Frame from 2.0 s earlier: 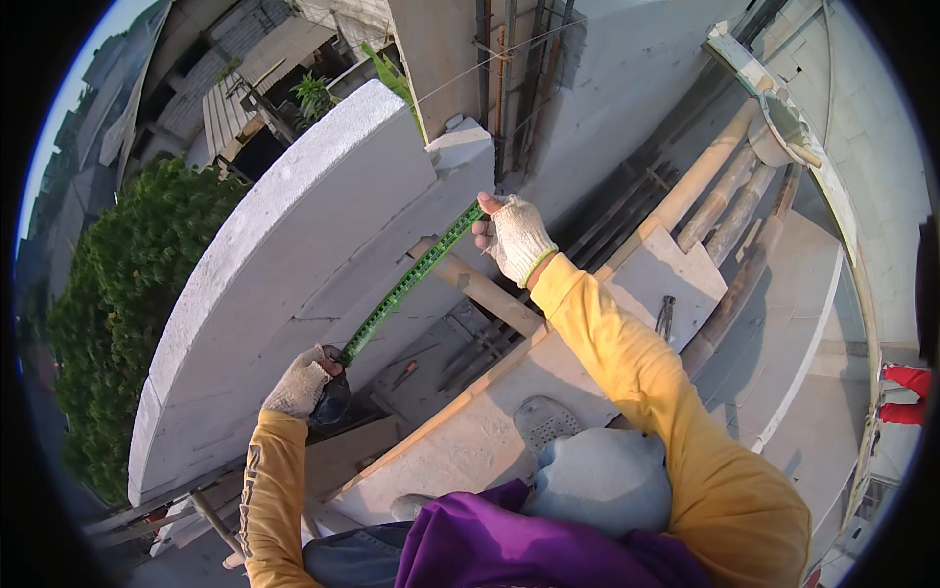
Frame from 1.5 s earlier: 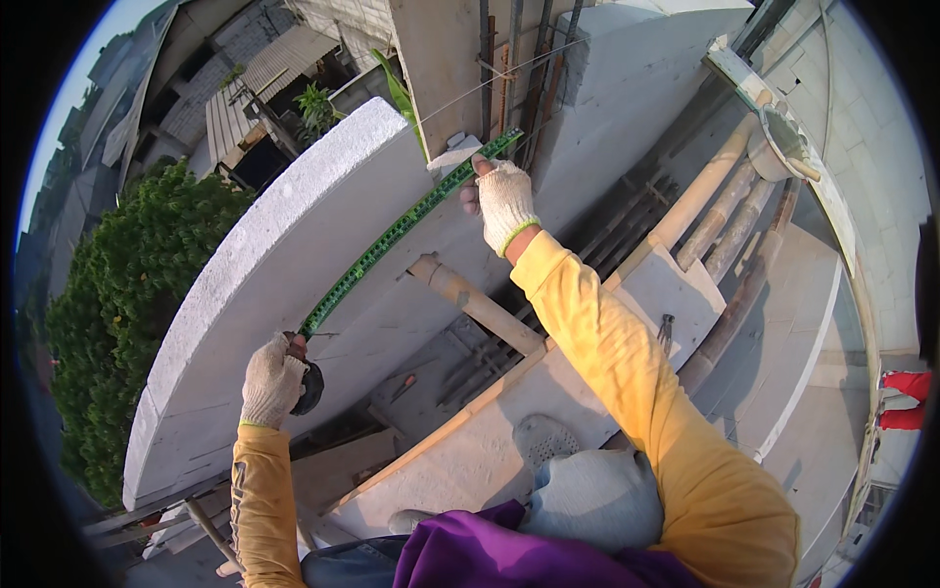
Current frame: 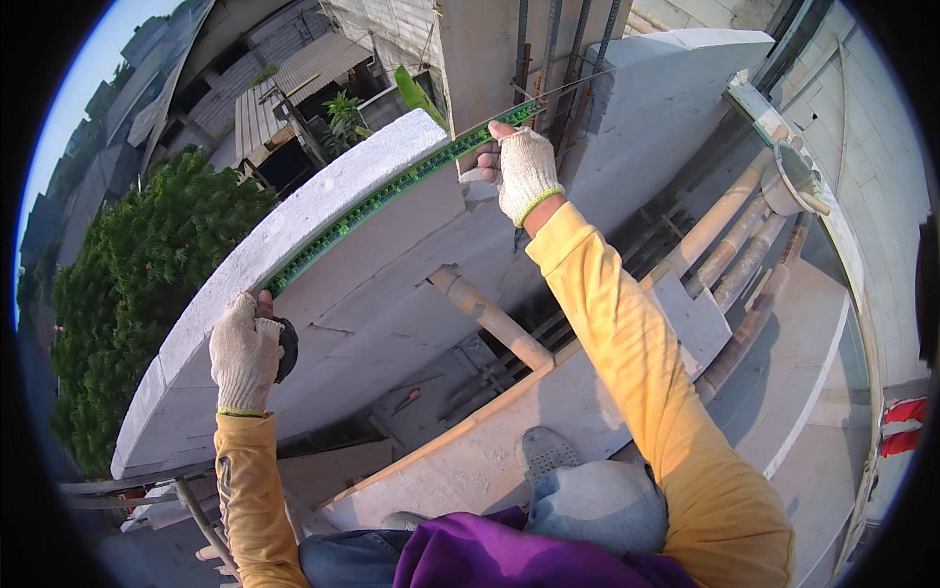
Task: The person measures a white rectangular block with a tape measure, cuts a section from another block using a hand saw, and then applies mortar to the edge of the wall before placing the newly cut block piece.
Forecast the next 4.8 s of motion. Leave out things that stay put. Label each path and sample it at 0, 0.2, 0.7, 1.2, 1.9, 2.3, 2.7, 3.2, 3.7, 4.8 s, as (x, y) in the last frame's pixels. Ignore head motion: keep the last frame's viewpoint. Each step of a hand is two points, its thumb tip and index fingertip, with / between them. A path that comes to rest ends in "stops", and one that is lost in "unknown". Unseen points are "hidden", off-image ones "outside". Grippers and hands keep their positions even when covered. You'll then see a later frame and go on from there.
black tape measure with green tape: (284, 347) (287, 346) (286, 348) (296, 347) (350, 493) (346, 563) outside outside (340, 534) (366, 530)
hatchet with wooden handle: hidden hidden hidden hidden (276, 556) (283, 560) (317, 574) (385, 564) (369, 548) (390, 548)
left hand: (262, 296)/(258, 311) (266, 296)/(264, 310) (262, 298)/(257, 305) (272, 293)/(267, 303) (324, 458)/(332, 461) (318, 570)/(324, 558) outside outside (305, 530)/(322, 529) (345, 535)/(349, 527)
right hand: (490, 122)/(491, 130) (494, 120)/(490, 128) (492, 122)/(488, 129) (501, 121)/(500, 130) (307, 411)/(322, 404) (300, 516)/(284, 510) (338, 538)/(325, 533) (388, 533)/(382, 530) (282, 503)/(292, 499) (403, 517)/(394, 519)

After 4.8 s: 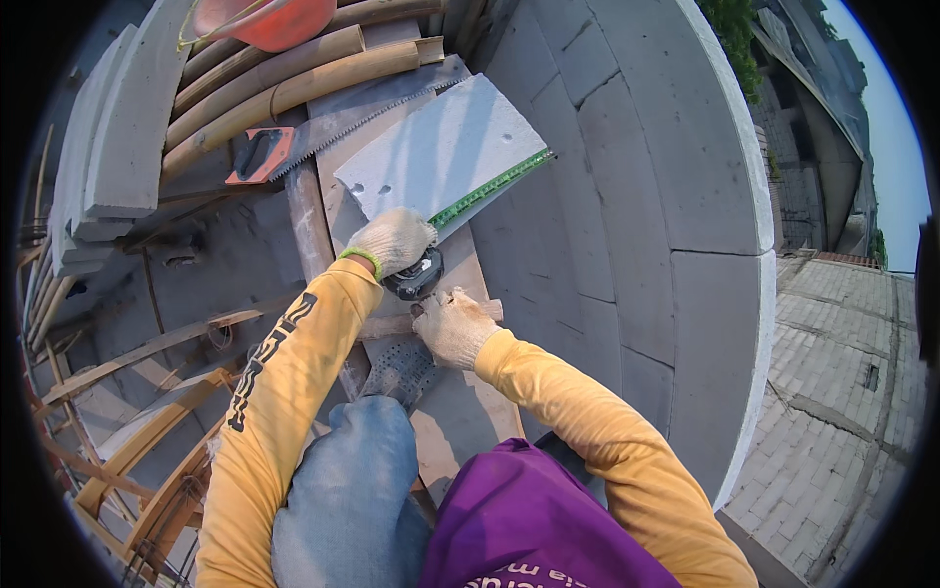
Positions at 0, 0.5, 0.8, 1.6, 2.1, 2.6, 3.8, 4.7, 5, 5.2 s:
black tape measure with green tape: (416, 273) (419, 276) (418, 278) (422, 282) (424, 284) (422, 285) (416, 281) (361, 216) stops
hatchet with wooden handle: (399, 323) (551, 313) (532, 196) (521, 194) (529, 197) (531, 194) (515, 164) (502, 121) (474, 112) (468, 113)
left hand: (414, 239)/(418, 241) (420, 239)/(419, 244) (419, 242)/(419, 244) (416, 245)/(417, 248) (430, 237)/(422, 246) (428, 240)/(418, 247) (425, 237)/(414, 243) (359, 182)/(354, 183) (359, 186)/(358, 188) (361, 184)/(361, 187)
right hand: (438, 346)/(431, 325) (562, 361)/(569, 341) (537, 246)/(544, 251) (528, 240)/(539, 240) (534, 241)/(545, 246) (535, 240)/(544, 242) (517, 208)/(529, 216) (507, 167)/(517, 184) (481, 153)/(493, 164) (476, 155)/(489, 164)

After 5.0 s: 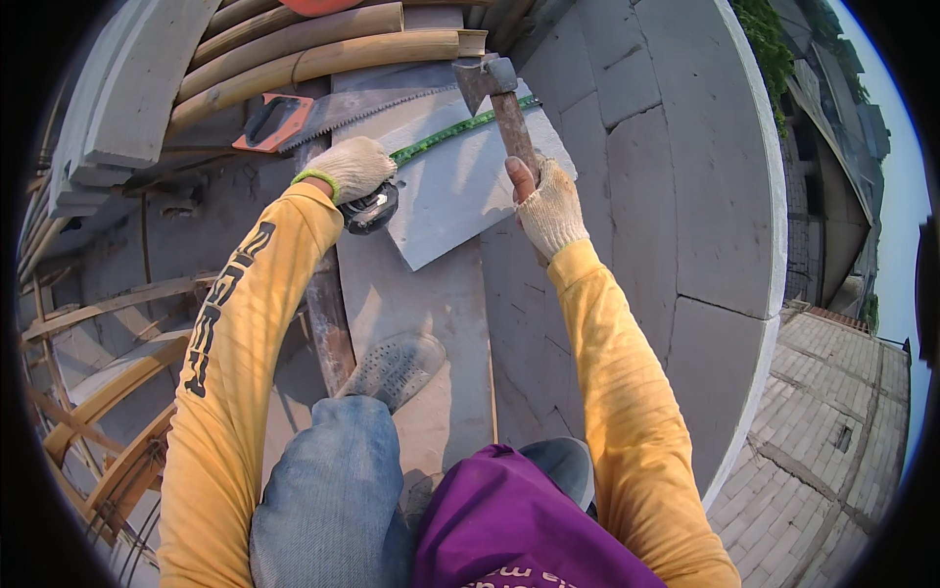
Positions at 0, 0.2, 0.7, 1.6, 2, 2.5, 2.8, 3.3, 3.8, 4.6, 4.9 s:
black tape measure with green tape: (370, 207) (370, 207) (368, 210) (414, 276) (313, 278) (354, 235) (325, 226) stops
hatchet with wooden handle: (508, 118) (502, 117) (495, 117) (619, 321) (457, 347) (400, 302) (440, 294) stops
white rectangular block: (461, 176) (461, 176) (461, 176) (461, 176) (461, 176) (461, 176) (461, 176) (468, 172) (442, 189) (444, 213) (444, 213)
hand saw with orange handle: (350, 101) (350, 101) (350, 101) (350, 101) (350, 101) (350, 101) (350, 101) (376, 96) (329, 104) (554, 222) (582, 273)
left hand: (373, 172)/(372, 174) (377, 171)/(376, 174) (375, 170)/(372, 173) (450, 191)/(434, 191) (296, 212)/(292, 231) (352, 179)/(338, 195) (265, 139)/(251, 160) (259, 135)/(262, 132) (213, 144)/(214, 139) (510, 341)/(557, 338) (442, 268)/(435, 210)
right hand: (509, 163)/(517, 175) (504, 164)/(514, 174) (497, 165)/(509, 178) (587, 359)/(571, 343) (489, 374)/(509, 344) (424, 329)/(420, 298) (462, 357)/(475, 324) (559, 164)/(576, 172) (516, 225)/(529, 226) (653, 314)/(588, 291) (623, 347)/(593, 328)

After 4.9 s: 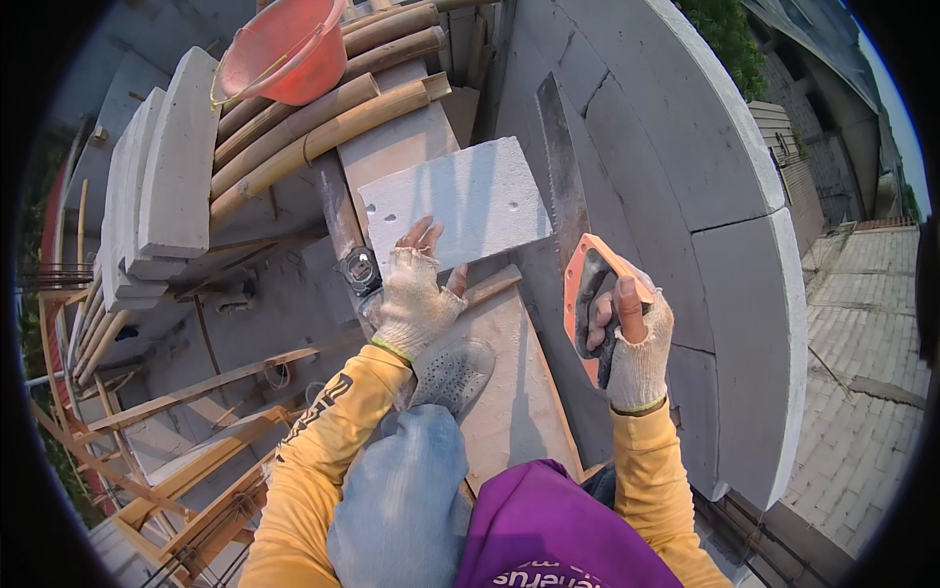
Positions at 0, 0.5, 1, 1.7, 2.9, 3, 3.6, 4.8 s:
white rectangular block: (457, 204) (453, 207) (474, 207) (475, 209) (476, 208) (477, 209) (476, 210) hidden
hand saw with orange handle: (577, 235) (566, 276) (522, 252) (515, 253) (505, 233) (504, 226) (515, 271) (501, 225)
left hand: (459, 271)/(438, 224) (418, 197)/(371, 183) (443, 195)/(400, 176) (441, 201)/(402, 182) stops
right hand: (622, 278)/(598, 277) (591, 351)/(601, 320) (560, 331)/(568, 304) (548, 327)/(557, 302) (538, 309)/(546, 284) (536, 302)/(544, 278) (542, 348)/(551, 321) (525, 316)/(536, 287)

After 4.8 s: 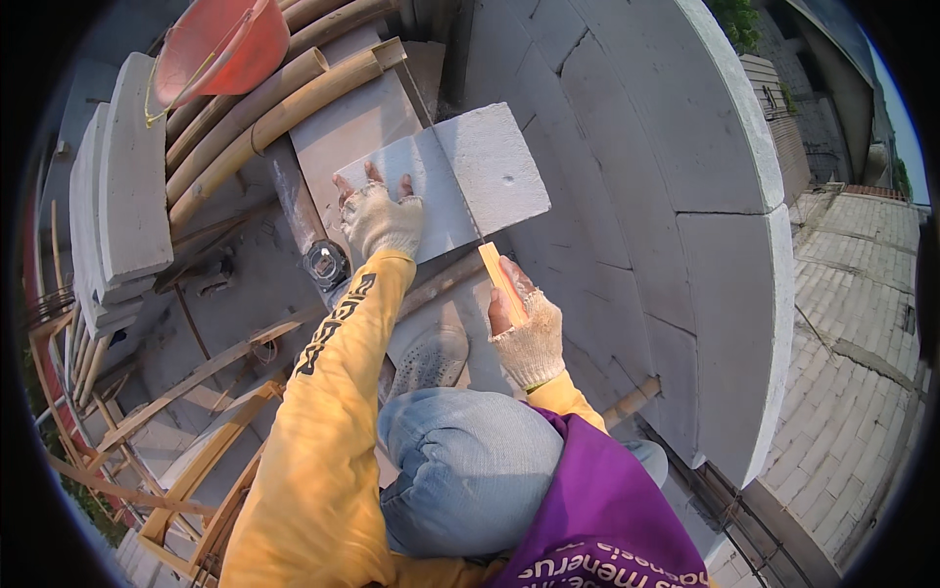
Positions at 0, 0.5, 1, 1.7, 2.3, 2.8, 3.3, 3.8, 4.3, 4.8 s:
white rectangular block: hidden (439, 181) (443, 178) (445, 167) (450, 162) (454, 157) (454, 156) (451, 150) (448, 145) (435, 136)
hand saw with orange handle: (470, 218) (473, 225) (460, 182) (511, 275) (511, 249) (506, 233) (499, 221) (497, 202) (495, 201) (495, 220)
right hand: (500, 310)/(512, 276) (514, 311)/(522, 282) (498, 249)/(508, 222) (543, 361)/(554, 332) (549, 331)/(556, 306) (549, 323)/(555, 298) (544, 313)/(552, 286) (541, 298)/(548, 272) (536, 288)/(542, 263) (528, 309)/(541, 274)

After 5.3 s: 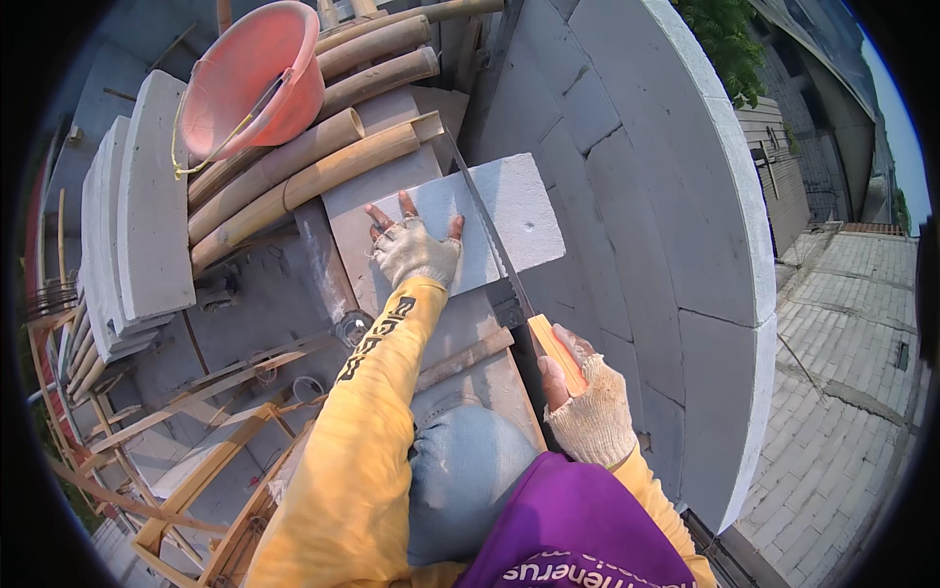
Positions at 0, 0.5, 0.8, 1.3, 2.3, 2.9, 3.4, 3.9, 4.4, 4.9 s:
white rectangular block: (468, 226) (473, 223) (486, 238) (498, 237) (502, 237) (496, 231) (497, 230) (497, 227) (496, 219) (498, 211)
hand saw with orange handle: (511, 276) (497, 245) (521, 262) (523, 243) (529, 250) (520, 250) (523, 267) (524, 270) stops
left hand: (456, 219)/(399, 193) (461, 223)/(403, 192) (479, 232)/(425, 194) (488, 234)/(433, 196) (486, 229)/(430, 189) (486, 230)/(431, 192) (479, 230)/(424, 193) (479, 224)/(421, 191) (480, 214)/(419, 183) (476, 210)/(415, 181)
right hand: (544, 351)/(557, 320) (523, 333)/(540, 300) (539, 339)/(558, 301) (535, 317)/(550, 284) (540, 331)/(553, 299) (526, 324)/(540, 296) (523, 353)/(535, 325) (523, 353)/(533, 327) (529, 343)/(541, 316) (534, 354)/(545, 327)

